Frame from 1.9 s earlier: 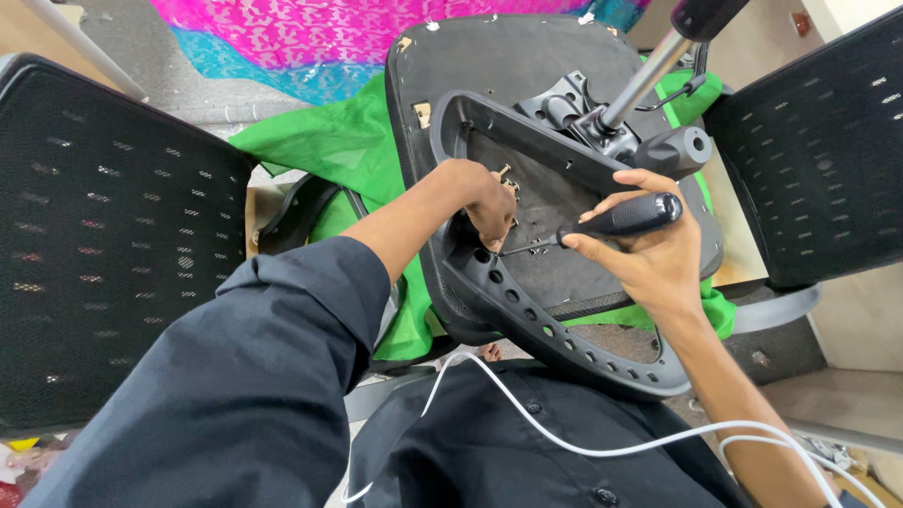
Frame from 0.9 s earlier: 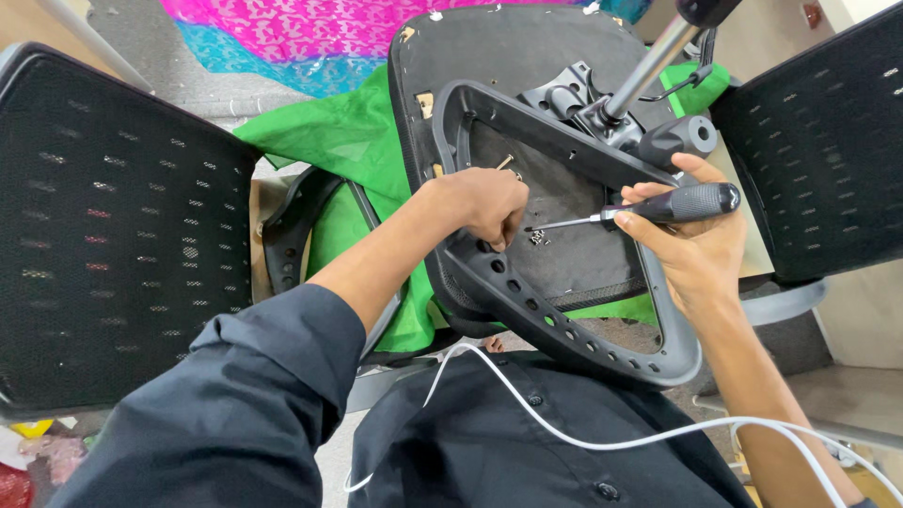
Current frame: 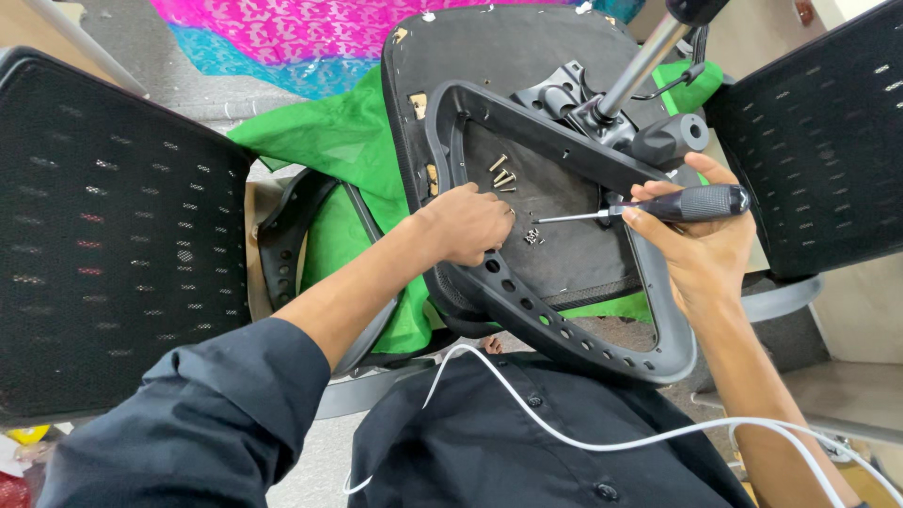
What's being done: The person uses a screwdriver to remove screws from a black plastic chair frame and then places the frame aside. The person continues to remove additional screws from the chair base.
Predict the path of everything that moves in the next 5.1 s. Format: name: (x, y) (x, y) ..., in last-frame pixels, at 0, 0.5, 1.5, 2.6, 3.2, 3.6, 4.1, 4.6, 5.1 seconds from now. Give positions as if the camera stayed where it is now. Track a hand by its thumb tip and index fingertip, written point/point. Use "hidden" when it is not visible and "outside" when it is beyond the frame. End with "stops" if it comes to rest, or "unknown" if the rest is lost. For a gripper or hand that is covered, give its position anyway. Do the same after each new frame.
black-handled screwdriver: (669, 207) (678, 205) (680, 191) (612, 152) (583, 146) (551, 136) (552, 137) (554, 130) (561, 122)
black plastic armrest frame with holes: (514, 299) (514, 301) (520, 299) (524, 314) (533, 328) (518, 315) (514, 314) (519, 315) (521, 313)
left hand: (488, 249)/(489, 234) (514, 229)/(517, 220) (471, 180)/(436, 193) (472, 231)/(460, 222) (486, 238)/(470, 246) (484, 225)/(430, 175) (480, 223)/(438, 179) (485, 225)/(434, 175) (486, 224)/(435, 172)
right hand: (632, 219)/(686, 157) (643, 215)/(703, 155) (644, 199)/(691, 158) (575, 166)/(614, 120) (548, 159)/(581, 116) (516, 154)/(549, 109) (515, 152)/(550, 108) (519, 148)/(549, 100) (528, 145)/(558, 92)

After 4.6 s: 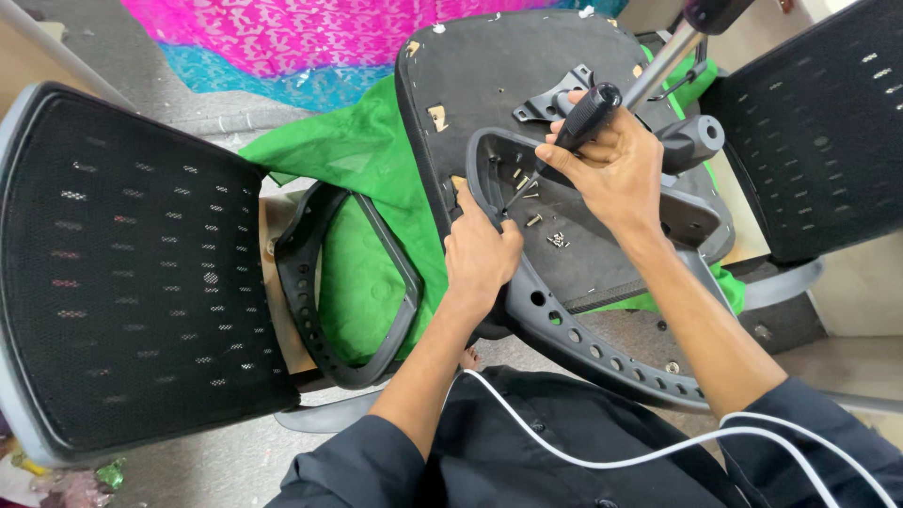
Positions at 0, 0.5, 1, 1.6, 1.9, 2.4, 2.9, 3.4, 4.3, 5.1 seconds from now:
black-handled screwdriver: (576, 130) (583, 122) (577, 123) (561, 131) (554, 134) (564, 139) (555, 130) (558, 135) (548, 131) (561, 129)
left hand: (505, 226)/(449, 180) (507, 225)/(451, 177) (506, 227)/(451, 179) (507, 229)/(453, 179) (506, 231)/(455, 181) (507, 232)/(454, 182) (508, 233)/(453, 182) (498, 229)/(463, 161) stops
right hand: (541, 150)/(568, 100) (551, 147)/(578, 92) (545, 149)/(569, 92) (543, 162)/(547, 105) (538, 173)/(535, 120) (534, 178)/(546, 135) (542, 167)/(544, 117) (527, 171)/(542, 129) (527, 173)/(530, 133) (536, 174)/(538, 124)

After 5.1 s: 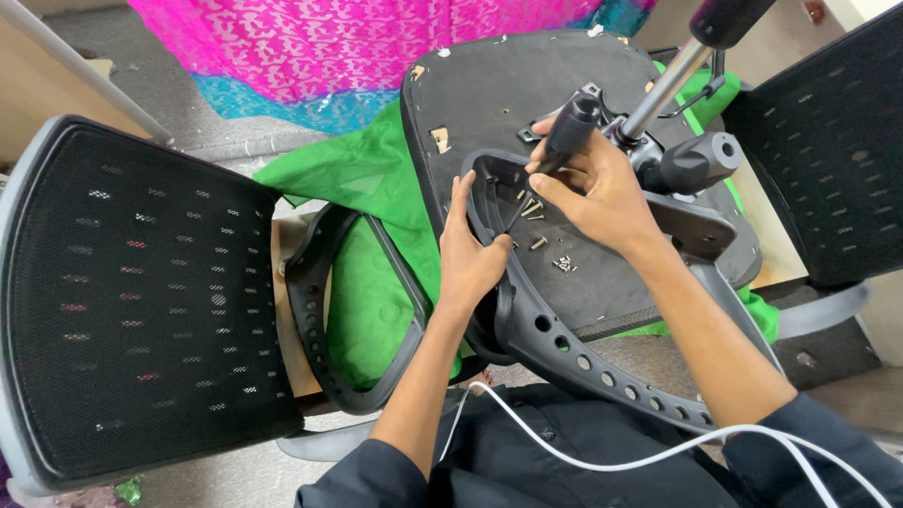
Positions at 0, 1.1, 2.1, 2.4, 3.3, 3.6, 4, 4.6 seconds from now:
black-handled screwdriver: (562, 141) (565, 142) (588, 153) (589, 154) (630, 149) (658, 153) (694, 166) (725, 225)
left hand: (505, 241)/(469, 171) (504, 242)/(471, 172) (504, 242)/(473, 173) (505, 241)/(474, 174) (522, 250)/(516, 225) (542, 241)/(528, 240) (542, 245)/(542, 248) (566, 255)/(581, 217)
right hand: (537, 187)/(538, 136) (531, 177)/(541, 144) (560, 188)/(568, 125) (553, 178)/(569, 136) (595, 170)/(630, 108) (624, 174)/(661, 118) (659, 181)/(702, 129) (716, 222)/(744, 201)

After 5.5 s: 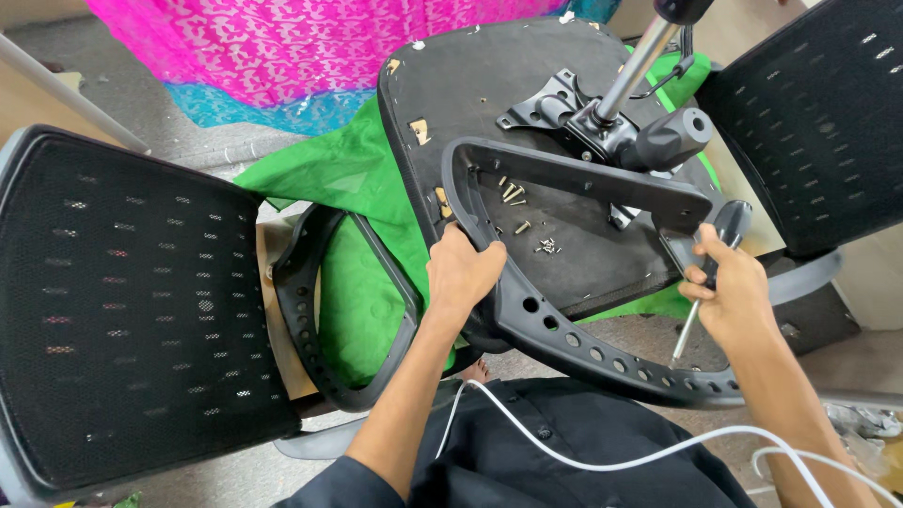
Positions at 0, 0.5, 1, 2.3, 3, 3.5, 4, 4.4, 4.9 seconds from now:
black-handled screwdriver: (713, 261) (724, 260) (736, 273) (544, 294) (486, 344) (496, 349) (497, 350) (489, 349) (503, 344)
black plastic armrest frame with holes: (539, 316) (533, 317) (514, 323) (342, 333) (328, 347) (316, 306) (323, 304) (329, 302) (319, 307)
left hand: (494, 243)/(469, 230) (489, 242)/(479, 229) (471, 244)/(466, 237) (406, 390)/(405, 377) (379, 404)/(379, 393) (369, 355)/(346, 336) (371, 363)/(349, 354) (373, 349)/(361, 347) (415, 304)/(415, 292)
right hand: (707, 228)/(704, 240) (689, 275)/(737, 263) (710, 304)/(689, 300) (502, 327)/(485, 301) (453, 350)/(471, 354) (475, 352)/(465, 347) (477, 351)/(467, 348) (463, 355)/(464, 355) (471, 348)/(480, 354)

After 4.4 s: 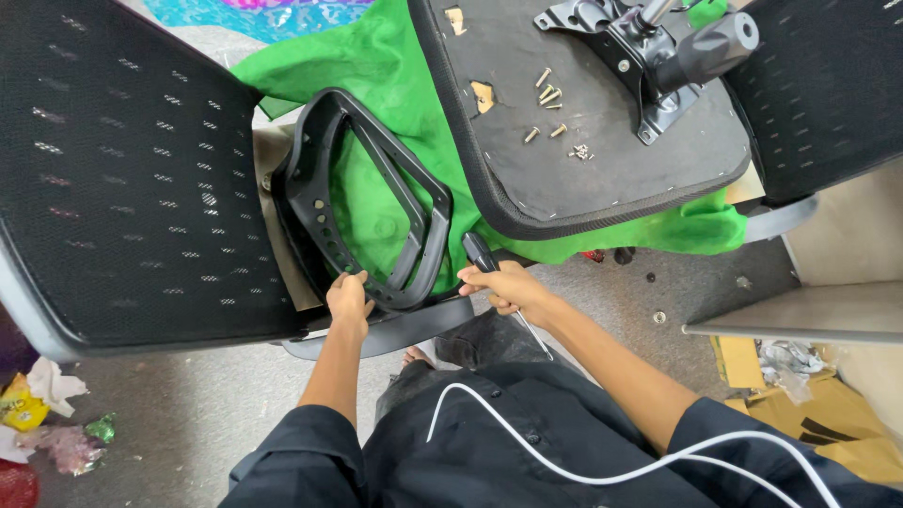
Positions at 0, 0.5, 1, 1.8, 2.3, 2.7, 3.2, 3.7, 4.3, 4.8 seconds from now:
black-handled screwdriver: (492, 274) (515, 264) (604, 202) (829, 94) (814, 55) (809, 28) (786, 29) (769, 27) (753, 57) (712, 81)
black plastic armrest frame with holes: (316, 220) (314, 215) (359, 201) stops
chair base with metal column and black tilt mechanism: (643, 45) (643, 45) (643, 45) (708, 29) (680, 23) (662, 30) (656, 32) (659, 29) (653, 24) (637, 29)
left hand: (363, 274)/(348, 272) (417, 223)/(416, 213) (496, 167)/(499, 172) (713, 129)/(690, 99) (693, 128)/(671, 83) (679, 126)/(654, 105) (658, 124)/(652, 74) (605, 96)/(607, 86) (607, 93)/(600, 90) (598, 95)/(594, 95)
right hand: (466, 277)/(465, 280) (483, 265)/(489, 273) (575, 208)/(572, 216) (785, 78)/(786, 86) (762, 57)/(794, 14) (747, 53)/(760, 15) (729, 53)/(742, 26) (709, 48)/(730, 42) (724, 78)/(713, 65) (694, 97)/(690, 89)

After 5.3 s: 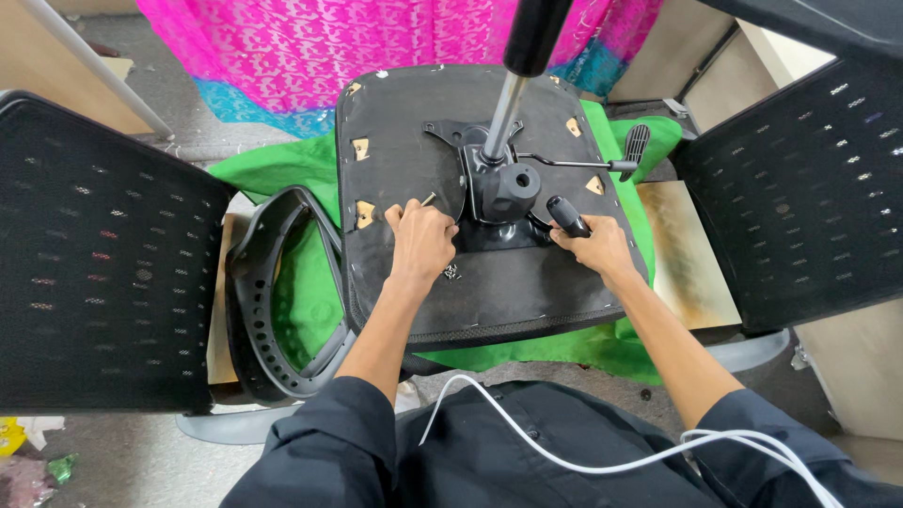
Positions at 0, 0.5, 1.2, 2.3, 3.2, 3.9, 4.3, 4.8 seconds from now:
silver screw: hidden hidden hidden (392, 262) (430, 240) (420, 240) stops
left hand: (451, 229)/(449, 232) (453, 231)/(450, 230) (449, 237)/(452, 232) (408, 264)/(401, 239) (434, 246)/(433, 234) stops

